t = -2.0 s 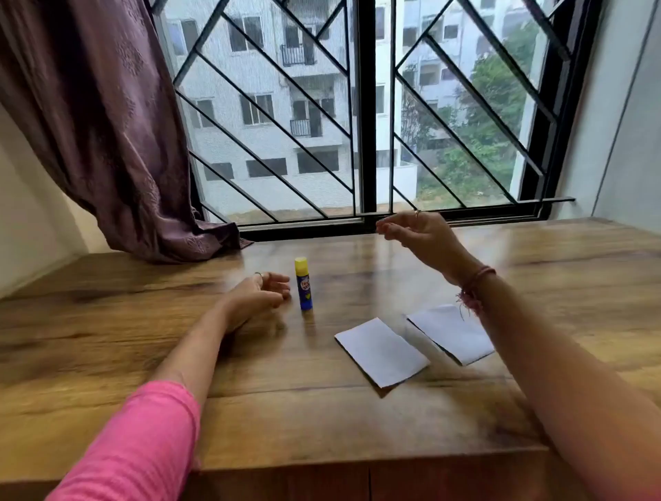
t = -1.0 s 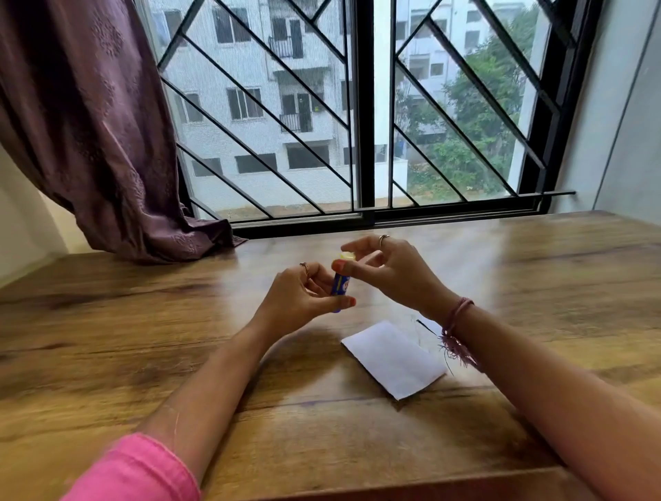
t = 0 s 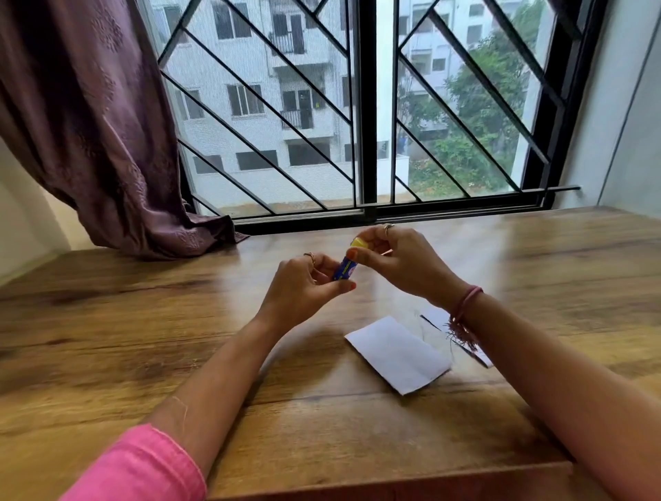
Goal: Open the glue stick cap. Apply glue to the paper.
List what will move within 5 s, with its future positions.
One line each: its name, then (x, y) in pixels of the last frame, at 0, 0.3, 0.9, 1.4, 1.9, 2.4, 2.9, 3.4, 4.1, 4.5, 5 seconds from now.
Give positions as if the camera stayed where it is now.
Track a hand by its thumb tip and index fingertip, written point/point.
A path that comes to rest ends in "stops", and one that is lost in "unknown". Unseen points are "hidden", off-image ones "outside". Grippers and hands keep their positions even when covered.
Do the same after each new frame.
blue glue stick: (345, 270) (341, 267) (340, 269) (302, 253) (305, 252) (323, 247) (330, 248) (324, 243) (329, 249) (331, 252) (338, 255)
yellow glue stick cap: (359, 246) (352, 245) (369, 239) (328, 309) (318, 353) stops
left hand: (356, 286)/(347, 272) (346, 281)/(343, 265) (341, 280)/(341, 261) (312, 262)/(302, 254) (317, 260)/(304, 252) (334, 253)/(325, 247) (340, 258)/(337, 254) (333, 253)/(331, 248) (334, 257)/(336, 255) (336, 260)/(333, 252) (343, 264)/(339, 254)
right hand: (348, 252)/(355, 245) (355, 252)/(349, 240) (360, 249)/(355, 236) (325, 322)/(315, 294) (313, 363)/(304, 334) (317, 284)/(338, 272) (326, 275)/(332, 277) (331, 270)/(324, 272) (337, 267)/(324, 277) (342, 257)/(325, 277) (355, 254)/(341, 285)

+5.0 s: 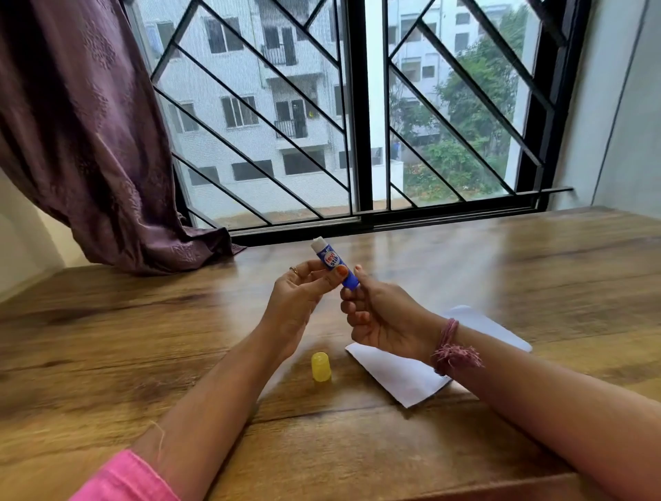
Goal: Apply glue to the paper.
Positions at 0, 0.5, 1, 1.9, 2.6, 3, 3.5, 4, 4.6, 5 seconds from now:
blue glue stick: (336, 264) (328, 262) (331, 263) (331, 264) (325, 259) (326, 260) (342, 267) (365, 259) (429, 287) (451, 299)
left hand: (342, 274)/(337, 264) (337, 270)/(333, 262) (338, 274)/(337, 264) (336, 273)/(337, 265) (331, 270)/(332, 262) (331, 271)/(334, 261) (347, 279)/(346, 268) (342, 273)/(325, 250) (398, 424)/(404, 377) (433, 444)/(433, 402)
right hand: (353, 264)/(340, 295) (346, 265)/(330, 289) (345, 263)/(338, 292) (349, 254)/(327, 290) (343, 262)/(327, 292) (345, 265)/(336, 293) (346, 262)/(332, 260) (364, 254)/(352, 251) (419, 290)/(408, 285) (441, 303)/(429, 301)

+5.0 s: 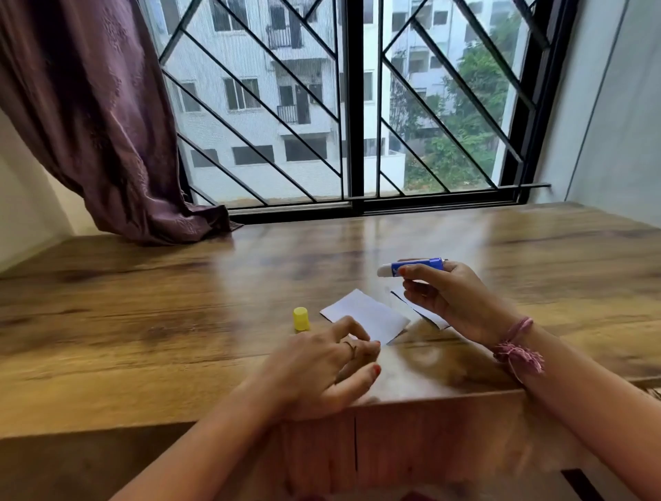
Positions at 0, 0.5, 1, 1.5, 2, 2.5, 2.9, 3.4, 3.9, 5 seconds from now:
blue glue stick: (412, 268) (394, 285) (396, 282) (375, 295) (372, 293) (371, 294) (358, 304) stops
yellow glue stick cap: (301, 319) (301, 319) (301, 319) (296, 310) (284, 291) stops
white paper piece: (365, 316) (387, 345) stops
left hand: (378, 366)/(387, 345) (366, 336)/(381, 322) (327, 313)/(339, 297) (303, 320)/(308, 306) (304, 287)/(302, 258) (323, 312)/(345, 314) (322, 316)/(329, 315) (320, 315)/(328, 314) (315, 344)/(322, 338) (330, 366)/(352, 327)
right hand: (403, 270)/(395, 270) (382, 287)/(375, 291) (385, 287)/(377, 290) (361, 300)/(359, 305) (357, 300)/(355, 303) (355, 302)/(356, 304) (342, 310)/(343, 318) (341, 309)/(340, 317) (341, 308)/(340, 317) (344, 309)/(346, 318)

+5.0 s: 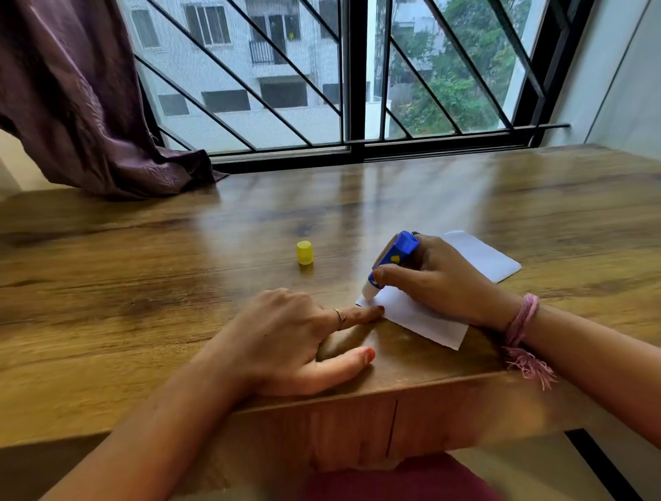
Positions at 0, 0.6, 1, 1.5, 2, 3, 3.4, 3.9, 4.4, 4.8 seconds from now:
blue glue stick: (391, 263) (395, 258) (399, 252) (402, 249) (407, 247) (411, 243) (411, 244) (434, 223) (478, 266) (449, 271)
white paper piece: (416, 313) (416, 313) (416, 313) (416, 313) (416, 313) (416, 313) (416, 313) (416, 313) (410, 306) (392, 304)
left hand: (370, 344)/(388, 292) (371, 345)/(387, 290) (372, 345)/(389, 291) (372, 343)/(390, 290) (372, 343)/(392, 291) (375, 347)/(396, 290) (373, 343)/(395, 291) (372, 341)/(393, 292) (366, 332)/(382, 292) (387, 315)/(369, 274)
right hand: (373, 270)/(375, 281) (377, 268)/(382, 273) (380, 261)/(391, 266) (383, 258)/(396, 259) (390, 256)/(400, 260) (395, 250)/(407, 256) (394, 251)/(406, 258) (415, 225)/(414, 234) (468, 280)/(445, 268) (437, 281)/(414, 283)

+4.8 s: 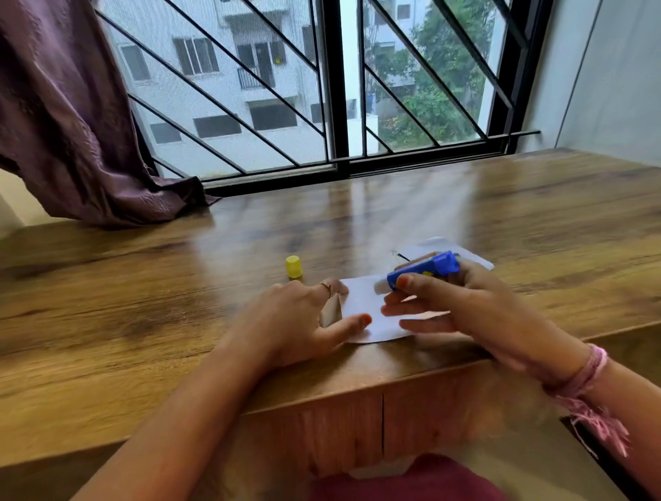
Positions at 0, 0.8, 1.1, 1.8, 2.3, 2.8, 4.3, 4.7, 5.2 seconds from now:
blue glue stick: (418, 273) (410, 251) (411, 254) (412, 260) (412, 264) (413, 267) (414, 273) (416, 278) (419, 285)
left hand: (367, 317)/(353, 282) (359, 313)/(367, 283) stops
right hand: (407, 282)/(389, 286) (397, 261)/(401, 258) (399, 262)/(402, 260) (398, 270)/(401, 268) (399, 274)/(402, 272) (398, 279)/(400, 276) (405, 286)/(405, 286) (406, 292)/(405, 291) (411, 300)/(408, 299)

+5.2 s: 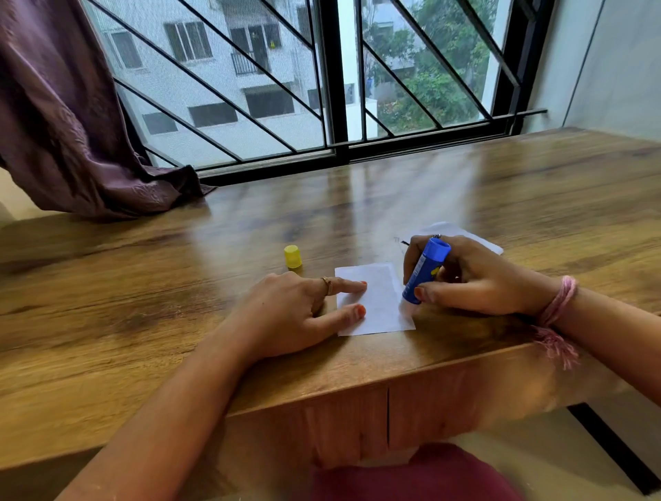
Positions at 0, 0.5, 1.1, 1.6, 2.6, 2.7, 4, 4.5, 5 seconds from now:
blue glue stick: (424, 274) (433, 269) (441, 245) (455, 254) (436, 257) (438, 255) (425, 269) (412, 281) (417, 277)
left hand: (362, 305)/(369, 276) (362, 306)/(366, 277) (337, 266)/(343, 260) (344, 299)/(373, 289) (353, 297)/(378, 285) stops
right hand: (416, 290)/(413, 289) (422, 279)/(416, 278) (420, 252)/(419, 261) (433, 262)/(431, 266) (413, 263)/(414, 268) (414, 259)/(420, 267) (404, 278)/(408, 286) (394, 293)/(392, 301) (402, 289)/(397, 297)

